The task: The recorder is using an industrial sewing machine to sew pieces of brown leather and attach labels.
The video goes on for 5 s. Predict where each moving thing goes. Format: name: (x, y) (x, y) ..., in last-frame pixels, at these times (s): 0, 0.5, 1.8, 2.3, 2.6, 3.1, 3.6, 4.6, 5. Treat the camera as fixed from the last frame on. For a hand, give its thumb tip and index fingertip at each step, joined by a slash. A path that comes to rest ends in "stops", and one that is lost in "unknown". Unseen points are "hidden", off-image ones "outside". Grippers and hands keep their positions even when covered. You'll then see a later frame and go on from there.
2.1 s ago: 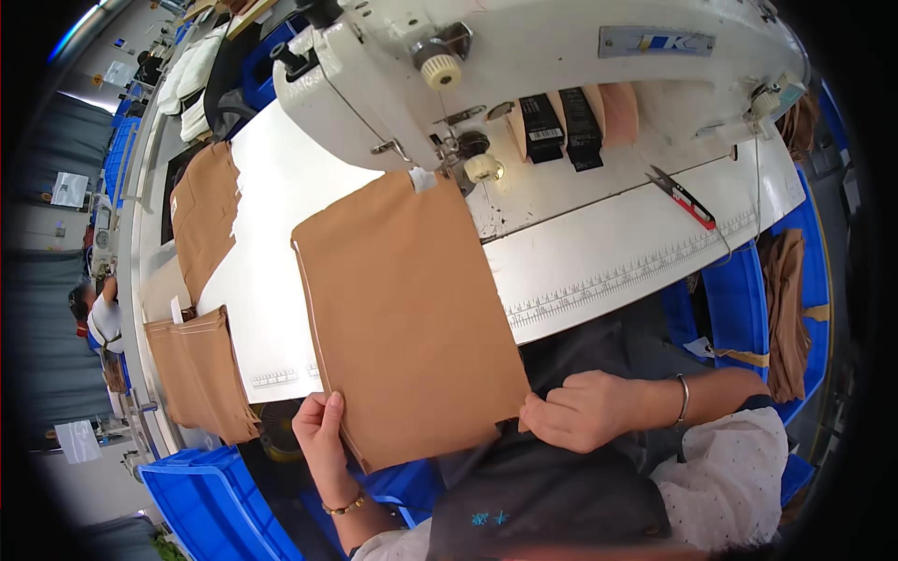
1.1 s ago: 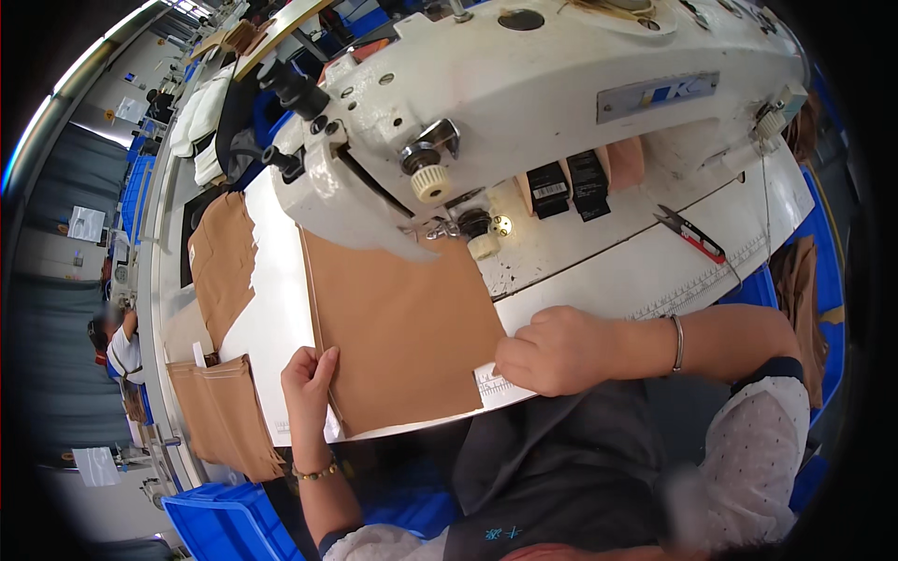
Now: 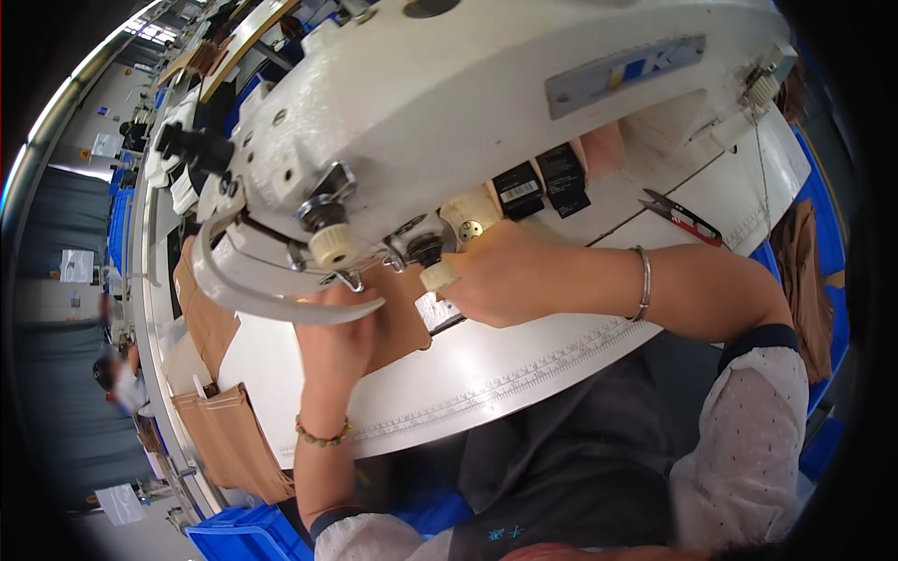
brown fabric pouch with white label: (393, 316) (326, 319) (301, 287) (305, 319) (348, 363) (364, 365) (367, 360) (356, 345) (355, 356)
left hand: (366, 301)/(359, 281) (410, 307)/(432, 286) (388, 262)/(393, 254) (395, 279)/(384, 261) (392, 286)/(381, 271) (408, 274)/(404, 268) (416, 252)/(397, 238) (487, 421)/(459, 362) (469, 402)/(467, 407)
right hand: (464, 303)/(464, 296) (486, 302)/(459, 301) (477, 271)/(437, 254) (472, 364)/(437, 343) (476, 368)/(441, 348) (475, 328)/(462, 320) (476, 316)/(476, 311) (511, 386)/(496, 377) (512, 396)/(493, 393)

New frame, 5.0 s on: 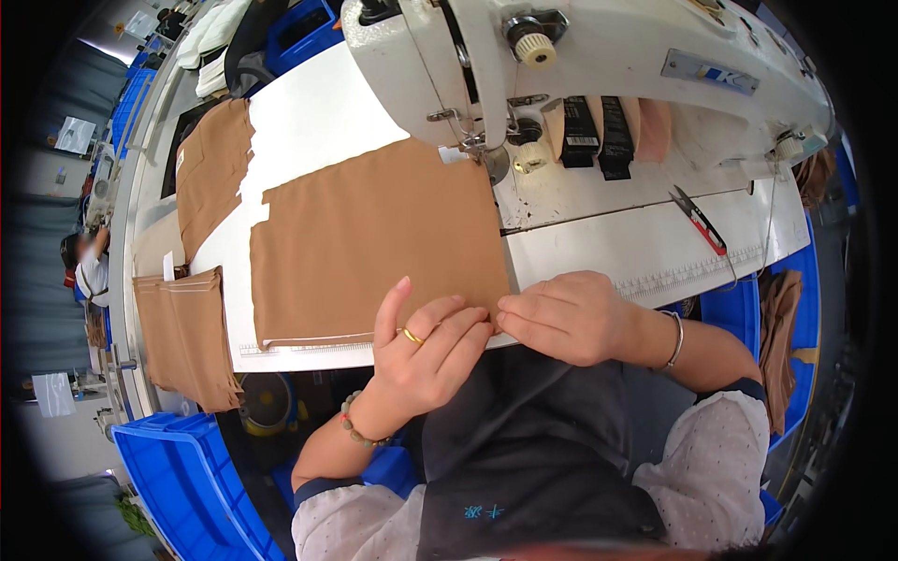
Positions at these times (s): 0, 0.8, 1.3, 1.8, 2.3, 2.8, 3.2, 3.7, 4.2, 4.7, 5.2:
brown fabric pouch with white label: (376, 245) (383, 245) (378, 215) (347, 190) (336, 174) (337, 174) (328, 175) (320, 176) (310, 166) (342, 238) (405, 323)
left hand: (475, 327)/(476, 329) (484, 339)/(494, 319) (466, 283)/(481, 270) (455, 230)/(471, 220) (456, 219)/(471, 202) (447, 225)/(473, 203) (450, 217)/(466, 194) (435, 196)/(458, 178) (413, 186)/(416, 177) (342, 251)/(317, 255) (308, 311)/(278, 305)
right hand: (523, 328)/(510, 316) (534, 332)/(527, 317) (520, 280)/(506, 267) (502, 228)/(494, 216) (505, 217)/(508, 211) (516, 216)/(517, 208) (512, 207)/(508, 198) (510, 204)/(516, 199) (512, 204)/(512, 197) (454, 295)/(456, 189) (524, 343)/(493, 321)

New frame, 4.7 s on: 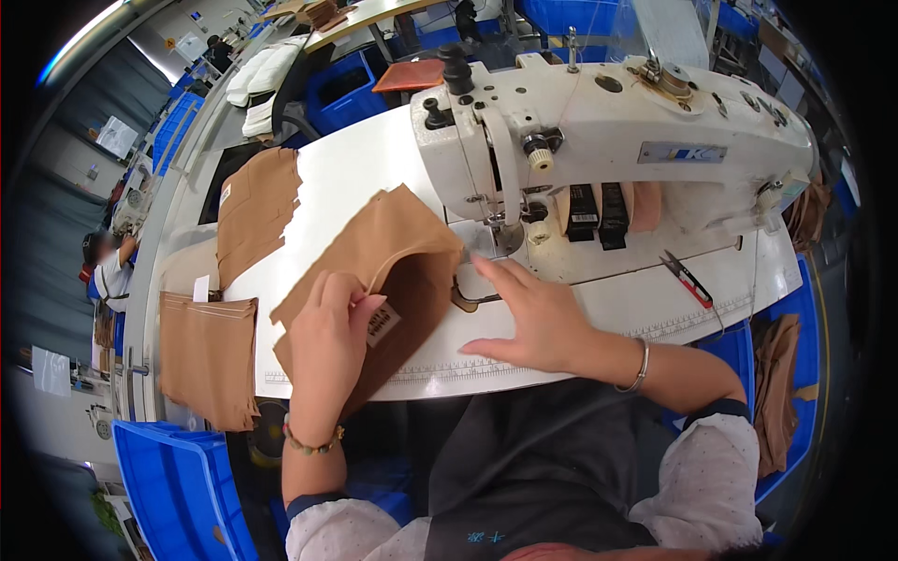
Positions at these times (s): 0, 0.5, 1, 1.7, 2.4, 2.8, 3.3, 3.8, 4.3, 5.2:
brown fabric pouch with white label: (382, 288) (426, 366) (440, 382) (433, 411) (415, 430) (342, 345) (410, 305) (416, 297) (410, 295) (400, 275)
left hand: (380, 298)/(359, 298) (339, 348)/(311, 340) (420, 327)/(417, 331) (411, 335)/(415, 334) (396, 345)/(403, 350) (391, 275)/(389, 273) (470, 251)/(467, 243) (473, 243)/(468, 221) (469, 237)/(462, 219) (480, 317)/(486, 292)
right hand: (471, 344)/(479, 255) (528, 389)/(503, 368) (495, 399)/(498, 359) (502, 364)/(500, 343) (473, 425)/(460, 414) (435, 371)/(426, 354) (505, 325)/(503, 312) (511, 321)/(513, 304) (511, 307)/(504, 291) (512, 317)/(511, 304)

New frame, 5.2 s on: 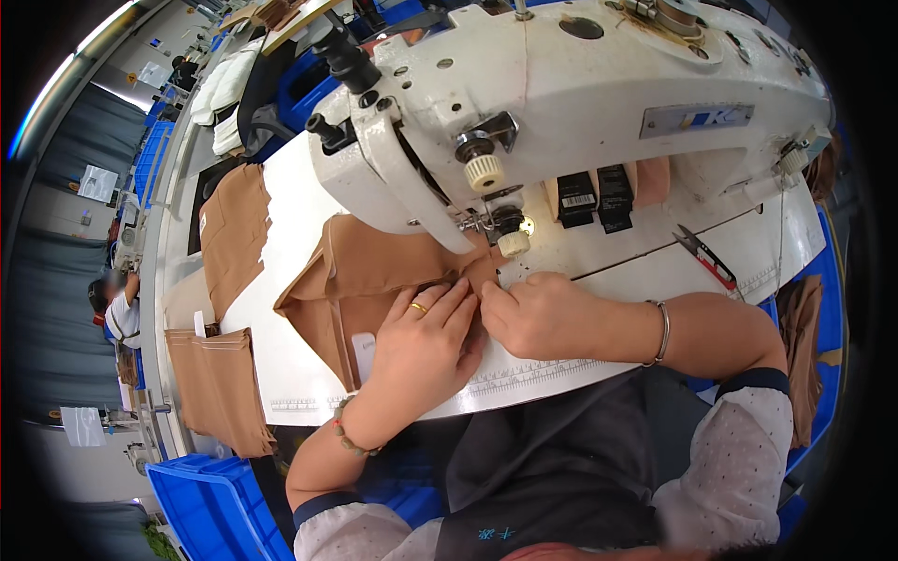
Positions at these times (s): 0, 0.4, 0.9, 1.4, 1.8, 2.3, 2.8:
brown fabric pouch with white label: (376, 292) (374, 295) (367, 283) (346, 269) (340, 272) (341, 259) (342, 281)
left hand: (470, 326)/(474, 298) (470, 303)/(483, 268) (464, 285)/(475, 252) (452, 242)/(448, 242) (446, 242)/(448, 232) (274, 228)/(264, 236) (393, 342)/(374, 313)
right hand: (509, 318)/(505, 303) (510, 331)/(504, 310) (504, 311)/(510, 294) (498, 283)/(484, 254) (503, 291)/(489, 264) (499, 285)/(483, 259) (507, 280)/(488, 255)

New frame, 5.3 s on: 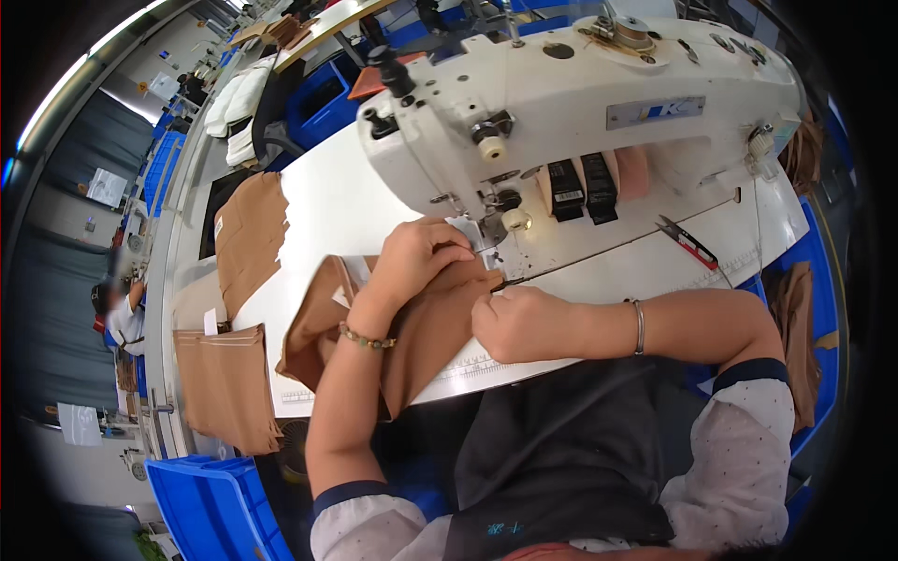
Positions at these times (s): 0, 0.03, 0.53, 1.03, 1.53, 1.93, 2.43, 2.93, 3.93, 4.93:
brown fabric pouch with white label: (400, 330) (407, 325) (421, 309) (420, 300) (416, 297) (390, 289) (392, 289) (392, 287) (374, 267) (377, 305)
left hand: (457, 248)/(453, 246) (472, 244)/(467, 243) (470, 237)/(460, 228) (474, 226)/(464, 209) (475, 227)/(468, 211) (479, 277)/(493, 259) (488, 290)/(499, 255) (480, 303)/(494, 257) (474, 251)/(477, 228) (457, 304)/(460, 270)
right hand: (493, 335)/(496, 325) (504, 329)/(507, 319) (517, 321)/(518, 306) (519, 310)/(511, 290) (520, 303)/(517, 284) (521, 305)/(517, 291) (520, 299)/(528, 294) (520, 295)/(522, 290) (518, 268)/(519, 265) (500, 300)/(492, 291)

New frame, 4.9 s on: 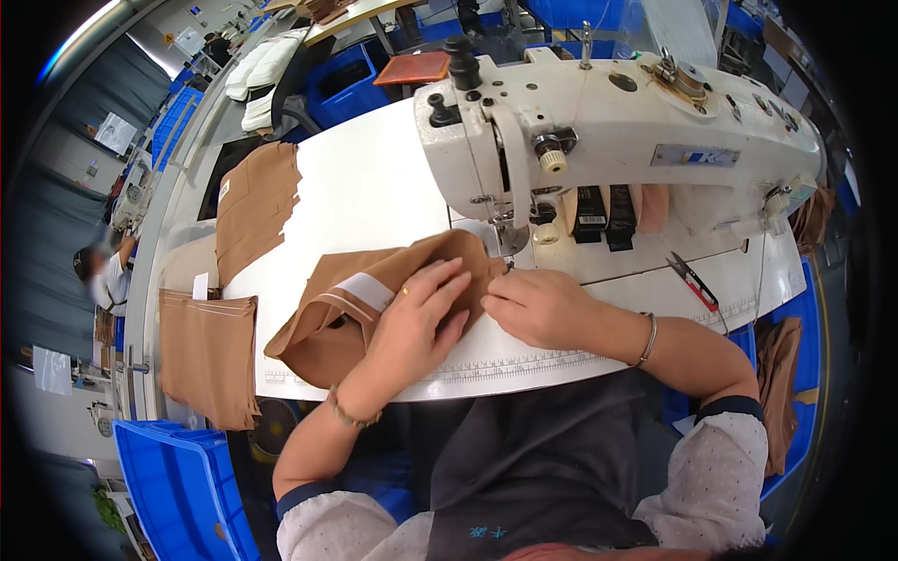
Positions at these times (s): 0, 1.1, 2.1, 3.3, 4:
brown fabric pouch with white label: (376, 302) (397, 313) (442, 339) (442, 337) (698, 409)
left hand: (457, 311)/(466, 277) (248, 329)/(266, 326) (428, 336)/(392, 270) (386, 319)/(360, 274) (398, 351)/(378, 309)
right hand: (501, 311)/(494, 302) (567, 310)/(564, 301) (566, 354)/(570, 342) (480, 411)/(465, 340) (763, 446)/(765, 393)

